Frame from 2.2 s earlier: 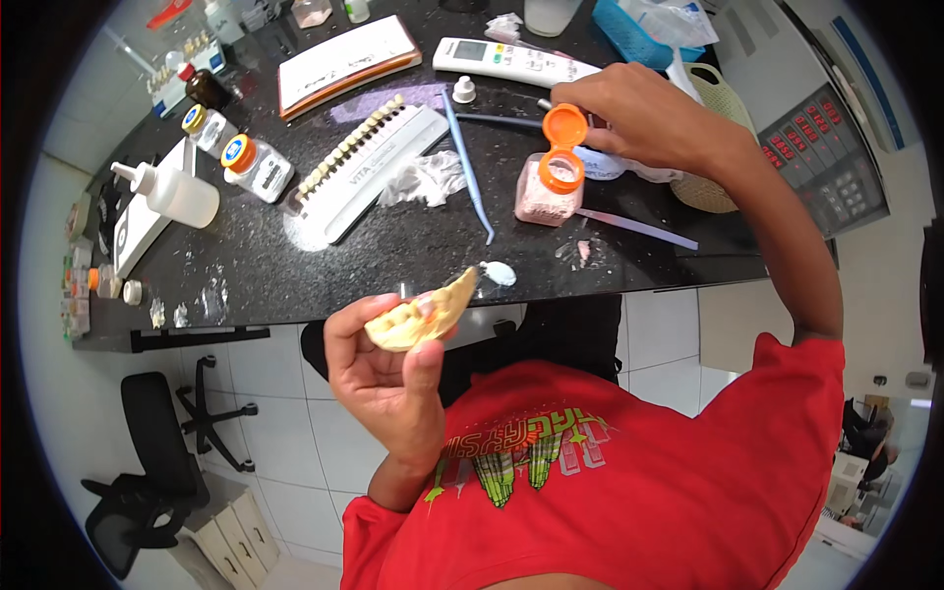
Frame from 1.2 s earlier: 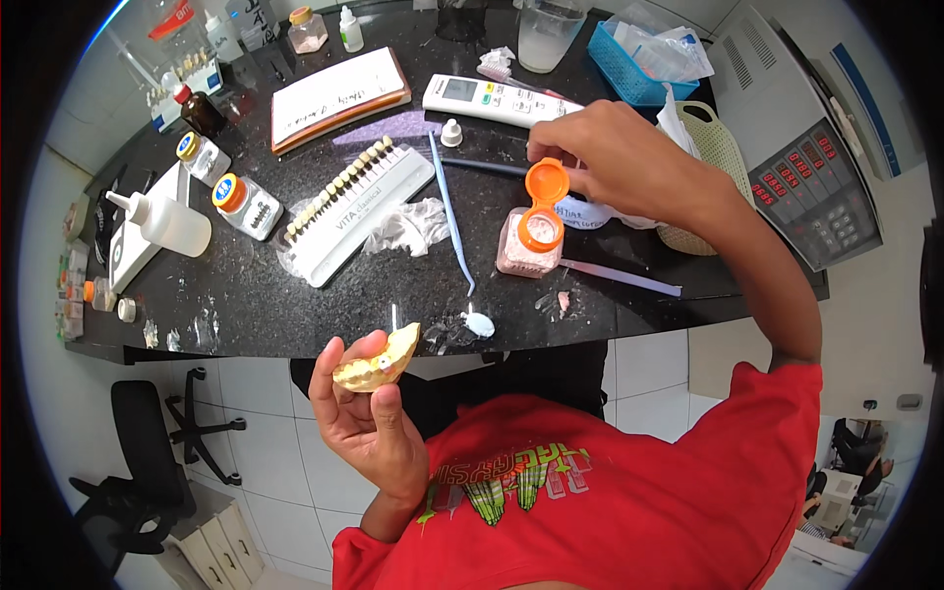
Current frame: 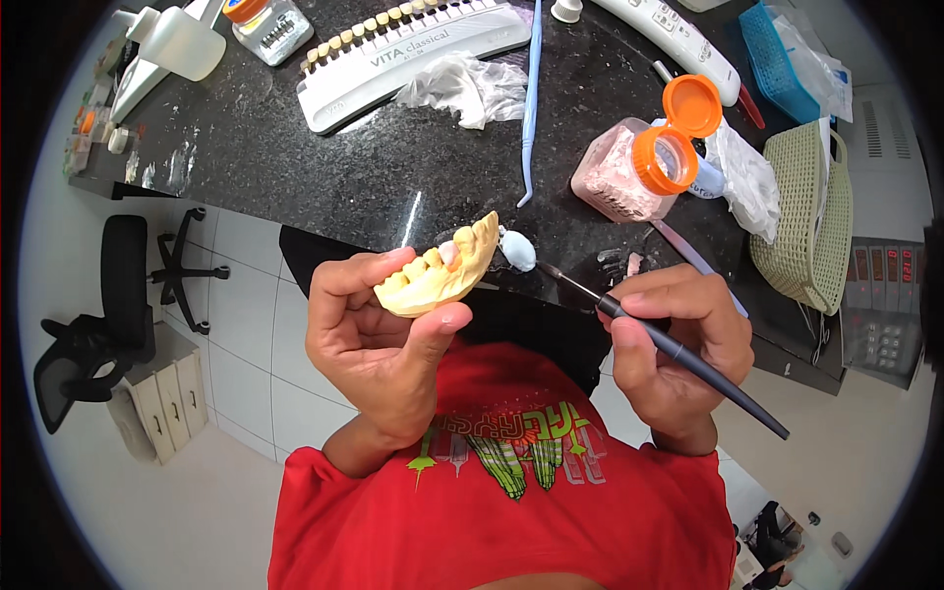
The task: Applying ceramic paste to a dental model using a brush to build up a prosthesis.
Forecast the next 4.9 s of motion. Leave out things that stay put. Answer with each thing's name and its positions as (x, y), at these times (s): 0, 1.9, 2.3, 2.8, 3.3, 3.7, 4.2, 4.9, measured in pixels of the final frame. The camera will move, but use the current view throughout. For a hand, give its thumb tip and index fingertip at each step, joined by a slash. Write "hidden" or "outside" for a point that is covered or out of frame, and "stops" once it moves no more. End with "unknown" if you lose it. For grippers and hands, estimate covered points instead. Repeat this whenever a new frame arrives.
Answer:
yellow dental model: (443, 274) (447, 281) (445, 280) (452, 276) (473, 245) stops
black ceramic brush: (656, 339) (649, 338) (645, 338) (648, 340) (606, 350) (583, 354) stops
left hand: (460, 308)/(384, 256) (476, 321)/(387, 271) (476, 321)/(387, 268) (476, 315)/(399, 265) (468, 279)/(431, 266) stops
right hand: (606, 324)/(630, 303) (606, 323)/(627, 303) (602, 323)/(623, 304) (608, 336)/(631, 310) (594, 379)/(620, 348) (573, 367)/(594, 349) stops

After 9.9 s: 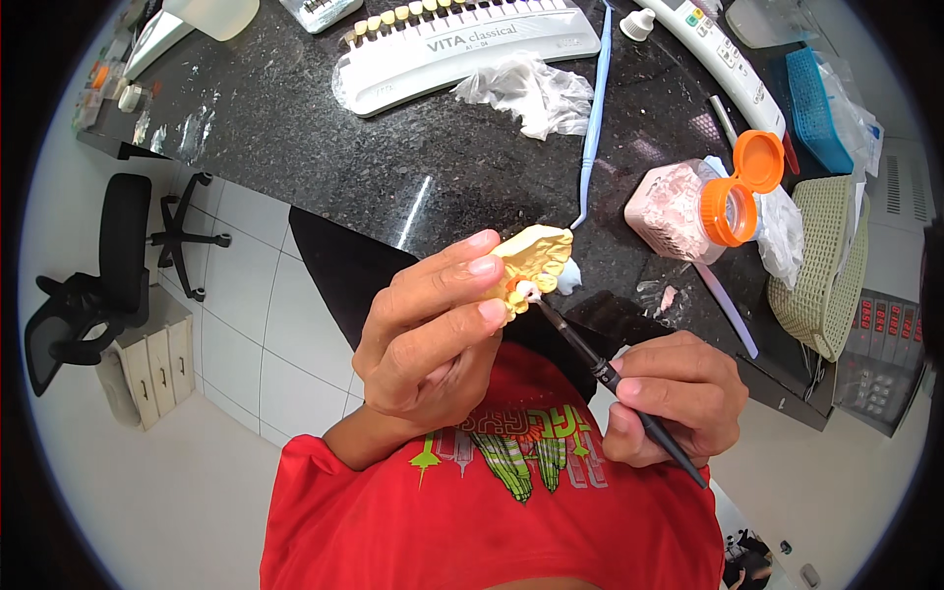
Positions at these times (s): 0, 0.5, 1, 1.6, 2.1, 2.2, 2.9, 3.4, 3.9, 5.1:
yellow dental model: (528, 265) (516, 262) (446, 274) (400, 258) (403, 244) (404, 247) (477, 273) (478, 270) (477, 271) (501, 280)
black ceramic brush: (619, 389) (669, 394) hidden hidden (612, 240) (594, 245) (683, 367) (675, 369) (673, 367) (604, 371)
left hand: (508, 294)/(495, 303) (508, 293)/(479, 292) (464, 310)/(399, 274) (415, 301)/(346, 247) (421, 283)/(360, 229) (421, 283)/(362, 231) (496, 317)/(419, 264) (504, 321)/(421, 272) (505, 321)/(413, 271) (537, 320)/(460, 273)
right hand: (603, 392)/(626, 380) (635, 438)/(682, 422) unknown

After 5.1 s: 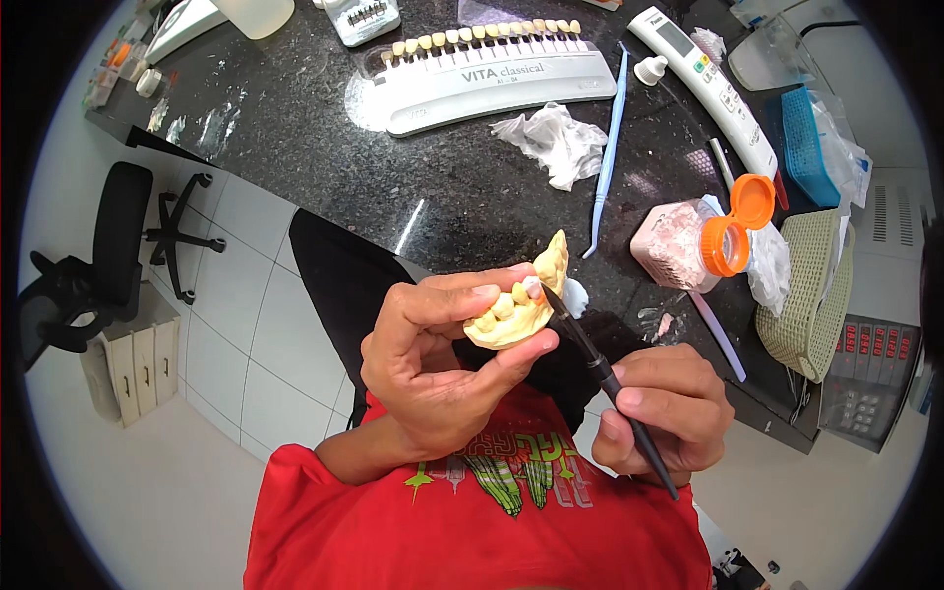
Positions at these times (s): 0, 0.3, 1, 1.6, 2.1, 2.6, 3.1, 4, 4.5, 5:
black ceramic brush: (612, 388) (611, 387) (609, 389) (669, 390) (667, 392) (665, 388) (661, 400) (617, 391) stops
right hand: (594, 402)/(626, 390) (595, 398)/(621, 392) (593, 403)/(620, 394) (645, 387)/(666, 364) (634, 380)/(656, 367) (638, 374)/(657, 362) (630, 416)/(668, 395) (598, 400)/(628, 385) stops

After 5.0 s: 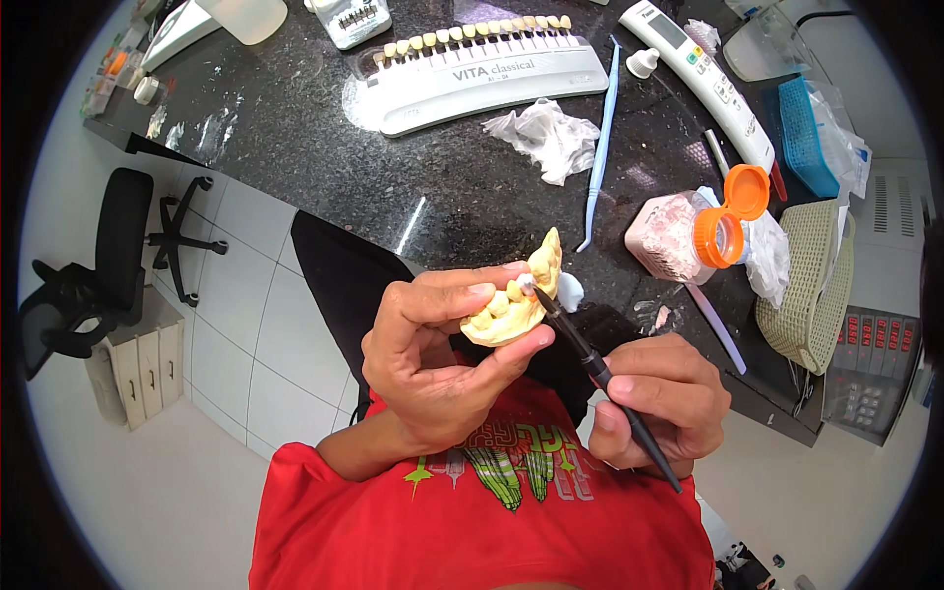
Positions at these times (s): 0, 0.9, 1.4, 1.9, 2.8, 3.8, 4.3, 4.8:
black ceramic brush: (609, 386) (608, 386) (608, 385) (604, 385) (616, 393) (665, 377) (667, 379) (658, 385)
left hand: (546, 336)/(479, 294) (548, 335)/(480, 292) (546, 336)/(479, 294) (548, 336)/(480, 293) (545, 338)/(475, 292) (531, 335)/(457, 293) (530, 335)/(456, 294) (541, 339)/(467, 293)

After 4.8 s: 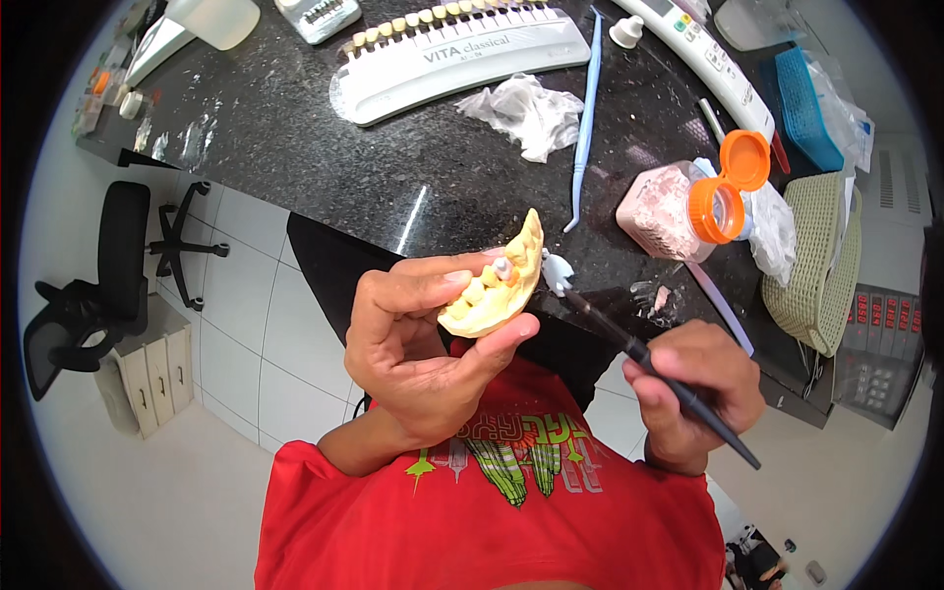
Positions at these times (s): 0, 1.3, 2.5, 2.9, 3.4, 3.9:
black ceramic brush: (659, 372) (602, 374) stops
right hand: (631, 379)/(659, 348) (587, 379)/(611, 367) (590, 380)/(610, 367) unknown

